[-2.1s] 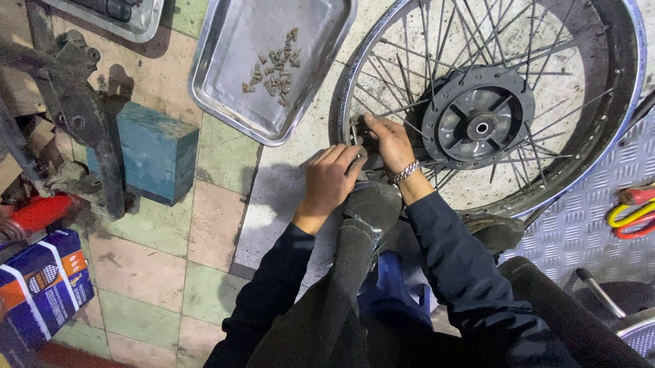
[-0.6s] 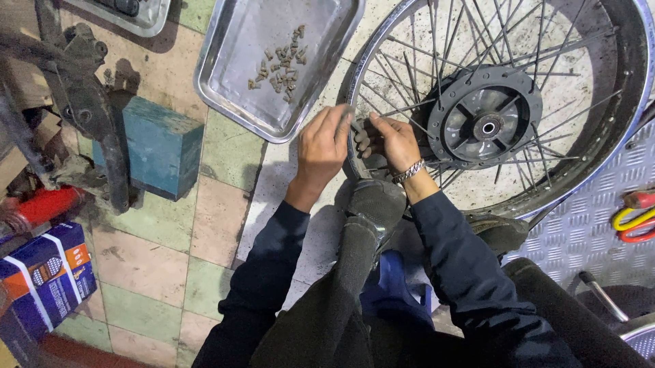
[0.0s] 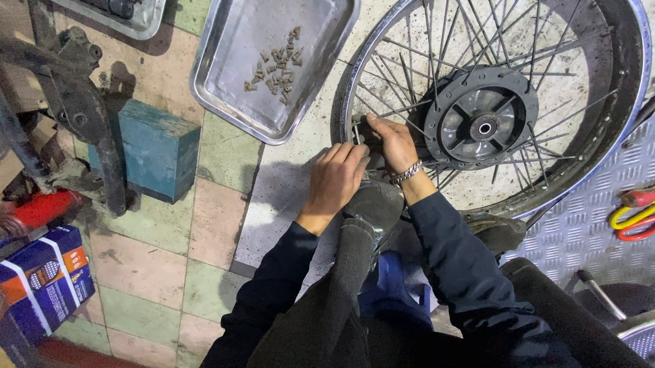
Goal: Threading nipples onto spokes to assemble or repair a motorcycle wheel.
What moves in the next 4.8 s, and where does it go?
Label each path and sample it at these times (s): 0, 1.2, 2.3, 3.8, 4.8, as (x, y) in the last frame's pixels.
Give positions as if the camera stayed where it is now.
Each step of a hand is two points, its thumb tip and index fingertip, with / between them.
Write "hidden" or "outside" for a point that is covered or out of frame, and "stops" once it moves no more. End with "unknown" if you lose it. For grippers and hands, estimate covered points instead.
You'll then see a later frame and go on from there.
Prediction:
small flat metal spoke wrench: (357, 136) (357, 137) (356, 135) (351, 121) (359, 132)
left hand: (368, 159)/(366, 149) (366, 160)/(365, 151) (366, 159)/(365, 149) (348, 115)/(351, 109) (349, 113)/(352, 111)
right hand: (367, 117)/(362, 123) (369, 117)/(362, 128) (367, 115)/(362, 129) (369, 118)/(368, 137) (371, 114)/(371, 132)

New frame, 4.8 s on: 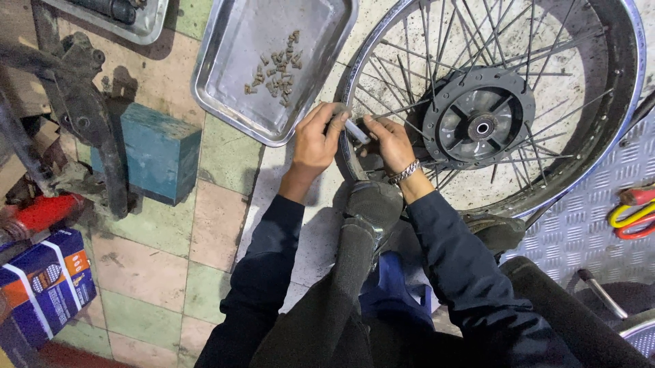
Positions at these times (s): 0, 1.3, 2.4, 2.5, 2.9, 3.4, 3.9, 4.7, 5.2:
left hand: (345, 112)/(348, 110) (341, 131)/(341, 125) (342, 126)/(343, 130) (340, 126)/(344, 130) (343, 126)/(345, 131) (345, 126)/(341, 133) (342, 126)/(345, 135) (342, 128)/(340, 127) (343, 131)/(340, 129)
right hand: (367, 114)/(367, 132) (357, 119)/(359, 121) (358, 120)/(365, 124) (358, 120)/(365, 122) (360, 122)/(367, 125) (363, 122)/(367, 124) (364, 131)/(366, 126) (359, 122)/(362, 123) (359, 122)/(361, 122)

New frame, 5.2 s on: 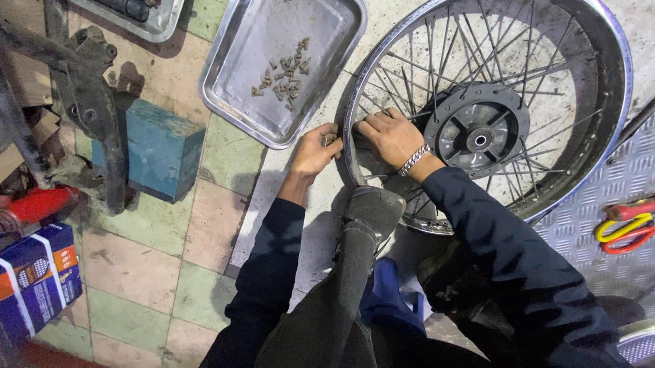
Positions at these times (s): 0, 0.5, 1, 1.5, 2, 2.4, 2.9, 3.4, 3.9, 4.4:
small flat metal spoke wrench: hidden hidden hidden hidden hidden (373, 144) (356, 136) (353, 131) stops
spoked motorcycle wheel: (484, 120) (484, 119) (484, 117) (459, 111) (480, 112) stops
left hand: (346, 138)/(343, 136) (345, 132)/(344, 133) (339, 128)/(348, 135) (340, 128)/(330, 121) (346, 146)/(337, 145) (323, 137)/(329, 130) (338, 132)/(334, 128) (352, 139)/(349, 145) (354, 143)/(348, 136) (352, 147)/(341, 142)
right hand: (363, 128)/(365, 130) (362, 128)/(365, 129) (360, 130)/(363, 129) (362, 141)/(363, 128) (374, 133)/(370, 114) (372, 131)/(374, 137) (365, 146)/(356, 141) (369, 146)/(360, 125) (385, 133)/(372, 123) (385, 130)/(373, 125)

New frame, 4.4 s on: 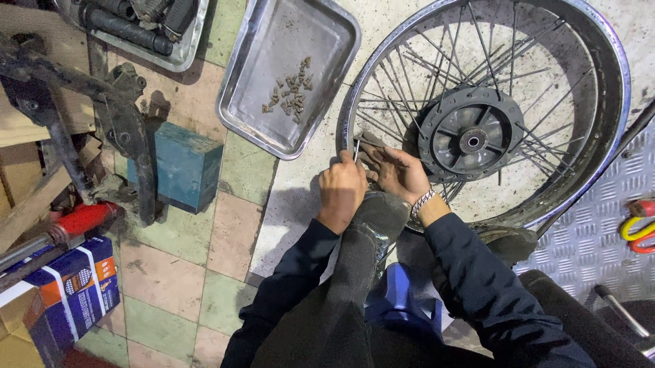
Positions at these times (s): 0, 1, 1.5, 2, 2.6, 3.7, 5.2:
small flat metal spoke wrench: (356, 150) (356, 150) (354, 149) (353, 139) (363, 114) (346, 149) (358, 127)
left hand: (358, 165)/(348, 160) (358, 162)/(354, 164) (353, 153)/(347, 158) (357, 143)/(355, 124) (377, 104)/(360, 86) (345, 147)/(338, 154) (362, 122)/(355, 132)
right hand: (386, 148)/(374, 144) (392, 137)/(366, 137) (402, 141)/(366, 141) (396, 141)/(368, 140) (390, 137)/(368, 138) (382, 139)/(366, 135) (382, 139)/(376, 136)

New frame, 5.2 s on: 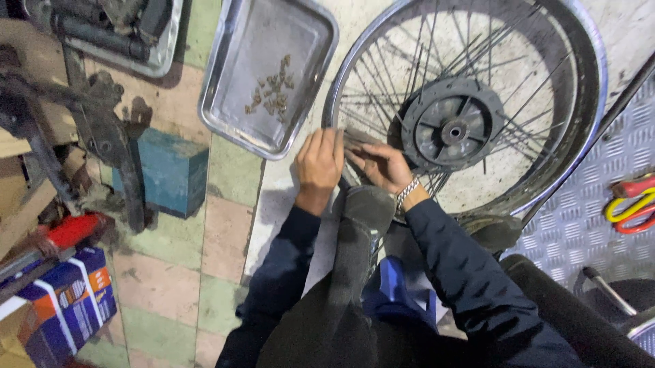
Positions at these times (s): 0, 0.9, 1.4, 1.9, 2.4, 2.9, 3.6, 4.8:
small flat metal spoke wrench: (339, 135) (337, 142) (336, 134) (336, 124) (338, 121) (343, 109) hidden (343, 117)
left hand: (342, 129)/(336, 140) (335, 145)/(332, 151) (336, 130)/(334, 136) (342, 120)/(333, 124) (341, 111)/(325, 84) (351, 101)/(328, 79) (345, 106)/(342, 108) (344, 118)/(337, 106)
right hand: (365, 144)/(358, 141) (368, 141)/(356, 134) (373, 141)/(354, 130) (371, 139)/(357, 130) (369, 138)/(360, 134) (370, 134)/(355, 127) stops

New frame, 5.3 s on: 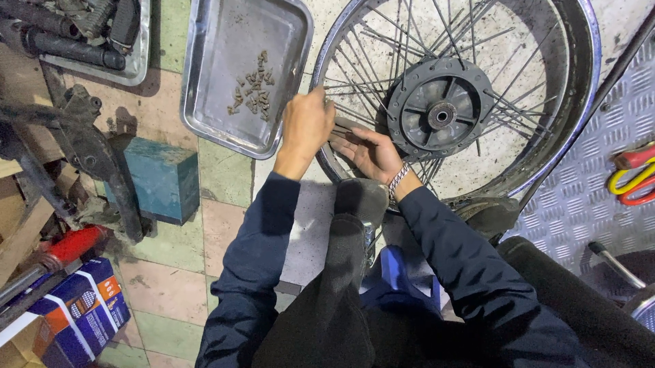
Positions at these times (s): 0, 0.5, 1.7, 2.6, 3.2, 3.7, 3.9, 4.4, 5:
small flat metal spoke wrench: hidden hidden (319, 134) (326, 117) (319, 122) (313, 127) (319, 144) (314, 156) (317, 148)
left hand: (326, 105)/(323, 100) (328, 99)/(322, 106) (315, 137)/(311, 145) (337, 102)/(312, 82) (329, 101)/(328, 107) (320, 143)/(309, 134) (323, 150)/(317, 142) (316, 147)/(313, 141) (317, 144)/(314, 140)
right hand: (354, 126)/(341, 126) (357, 126)/(343, 123) (356, 134)/(345, 126) (350, 134)/(344, 132) (348, 133)/(338, 128) (347, 132)/(335, 131) (346, 134)/(334, 136) (346, 133)/(334, 134) (346, 136)/(334, 140)

